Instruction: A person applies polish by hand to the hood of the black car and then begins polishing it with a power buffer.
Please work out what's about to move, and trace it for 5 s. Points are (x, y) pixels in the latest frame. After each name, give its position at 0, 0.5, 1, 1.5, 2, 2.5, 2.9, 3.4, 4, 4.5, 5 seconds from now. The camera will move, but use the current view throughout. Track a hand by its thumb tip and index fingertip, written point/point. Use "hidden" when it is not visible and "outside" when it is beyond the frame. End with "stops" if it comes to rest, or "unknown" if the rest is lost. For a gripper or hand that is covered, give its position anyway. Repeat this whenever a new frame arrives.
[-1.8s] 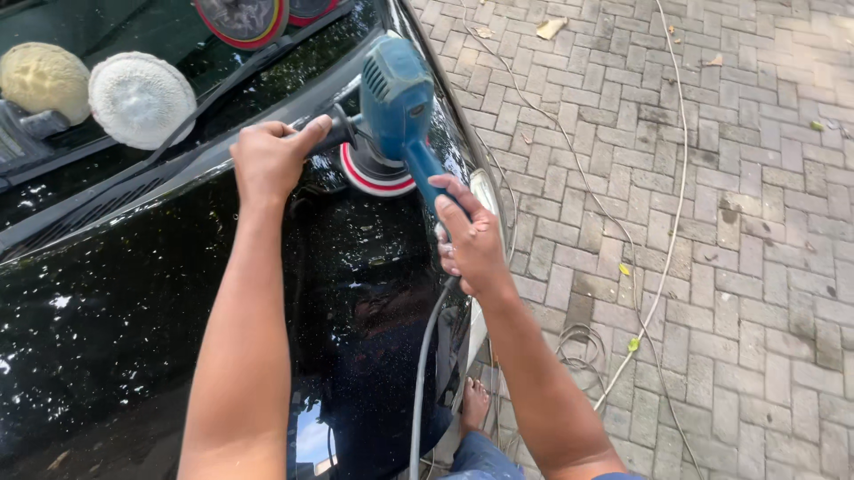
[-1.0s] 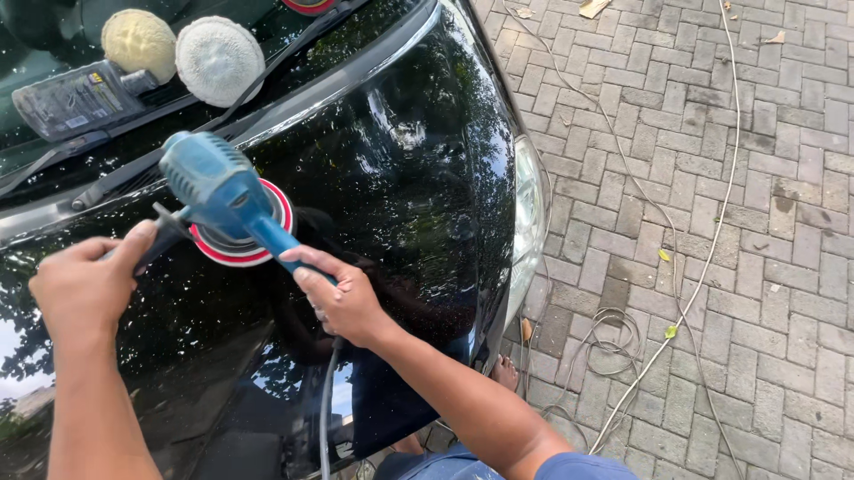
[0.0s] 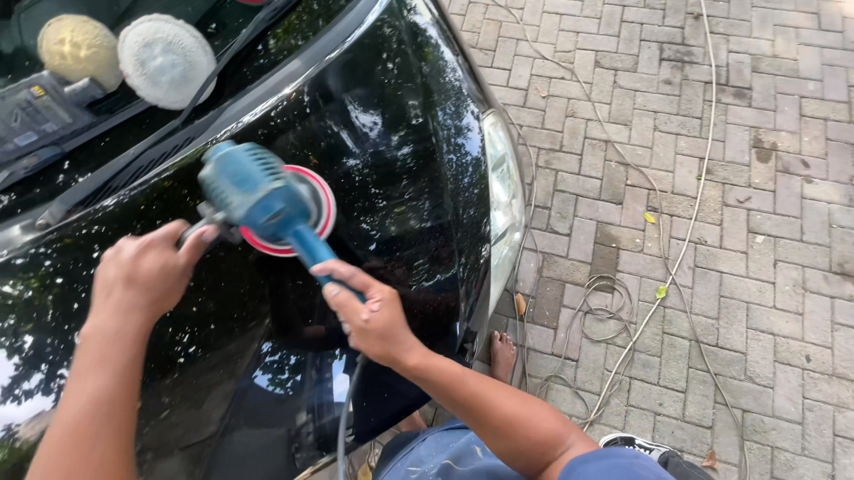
blue power buffer: (263, 200) (260, 231) (427, 156) (269, 259) (254, 305) (431, 232) (321, 340) (303, 387) (426, 351) (324, 470) (460, 384)
left hand: (211, 235)/(185, 263) (210, 267)/(183, 308) (368, 172)/(337, 190) (218, 297)/(194, 330) (205, 351)/(180, 391) (379, 256)/(345, 271) (267, 382)/(235, 404) (261, 438)/(233, 459) (384, 402)/(342, 412) outside (427, 433)/(392, 439)
right hand: (330, 296)/(316, 282) (338, 322)/(322, 309) (465, 260)/(454, 241) (347, 351)/(333, 338) (342, 392)/(325, 381) (475, 339)/(468, 322) (389, 445)/(378, 426) (386, 477)/(376, 462) (482, 450)/(476, 429) outside (480, 436)/(492, 411)

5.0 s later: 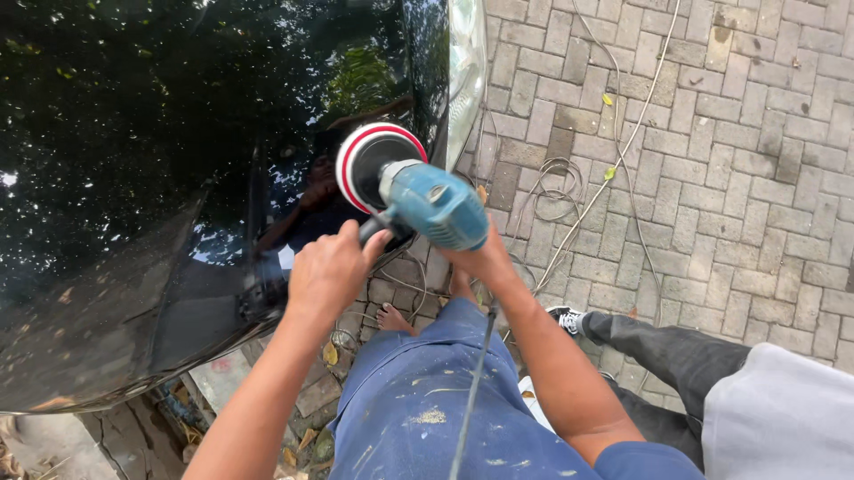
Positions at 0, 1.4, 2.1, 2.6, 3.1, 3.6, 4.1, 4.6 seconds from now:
blue power buffer: (420, 197) (441, 271) (398, 312) (469, 259) (498, 197) outside (489, 91) (487, 234)
left hand: (387, 244)/(351, 258) (408, 325)/(398, 300) (363, 377)/(358, 348) (449, 300)/(458, 285) (488, 237)/(494, 216) outside (446, 135)/(449, 116) (470, 270)/(477, 257)
right hand: (441, 243)/(453, 226) (436, 289)/(457, 258) (420, 304)/(416, 284) (449, 281)/(466, 275) (486, 244)/(480, 243) (507, 12)/(516, 14) (480, 150)/(490, 134) (465, 267)/(460, 272)

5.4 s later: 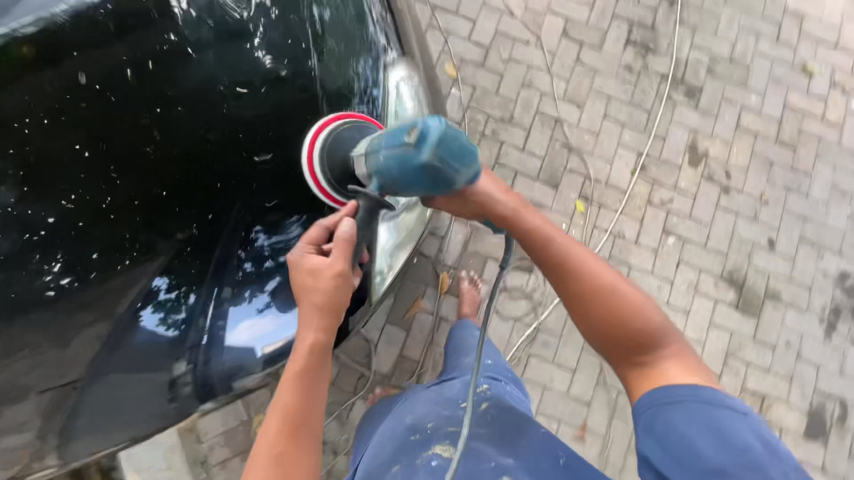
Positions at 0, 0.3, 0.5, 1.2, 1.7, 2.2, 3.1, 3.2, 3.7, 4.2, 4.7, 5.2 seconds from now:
blue power buffer: (398, 160) outside outside (371, 309) outside outside (314, 370) (300, 353) outside (181, 185) (299, 368) outside
left hand: (348, 227)/(356, 210) (346, 42)/(352, 33) (343, 21)/(349, 14) (383, 384)/(384, 377) (326, 41)/(332, 53) outside (359, 428)/(381, 409) (344, 415)/(366, 401) (200, 20)/(243, 61) (217, 279)/(255, 278) (344, 435)/(367, 409) outside/(279, 62)
right hand: (428, 205)/(422, 195) (428, 53)/(421, 44) (424, 26)/(420, 24) (429, 286)/(417, 266) outside outside (386, 297)/(343, 315) (390, 269)/(356, 288) outside (313, 140)/(288, 143) (370, 272)/(363, 299) outside

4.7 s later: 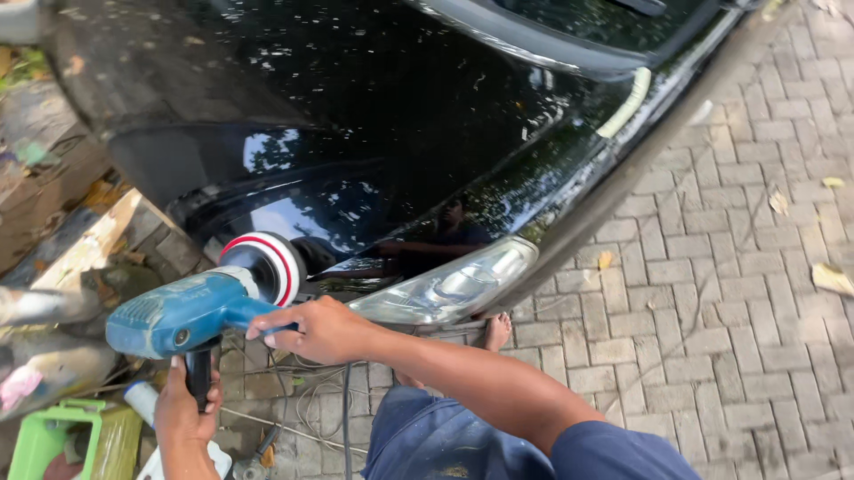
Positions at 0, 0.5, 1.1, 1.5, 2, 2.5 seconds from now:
blue power buffer: (200, 307) (516, 110) (438, 18) (552, 31) (656, 124) (450, 280)
left hand: (175, 361)/(210, 368) (442, 142)/(411, 184) (364, 50)/(349, 104) (463, 41)/(428, 89) (598, 121)/(532, 141) (393, 318)/(374, 317)
right hand: (276, 340)/(254, 344) (557, 225)/(545, 203) (491, 132)/(475, 110) (575, 156)/(568, 129) (650, 244)/(644, 220) (505, 368)/(501, 312)

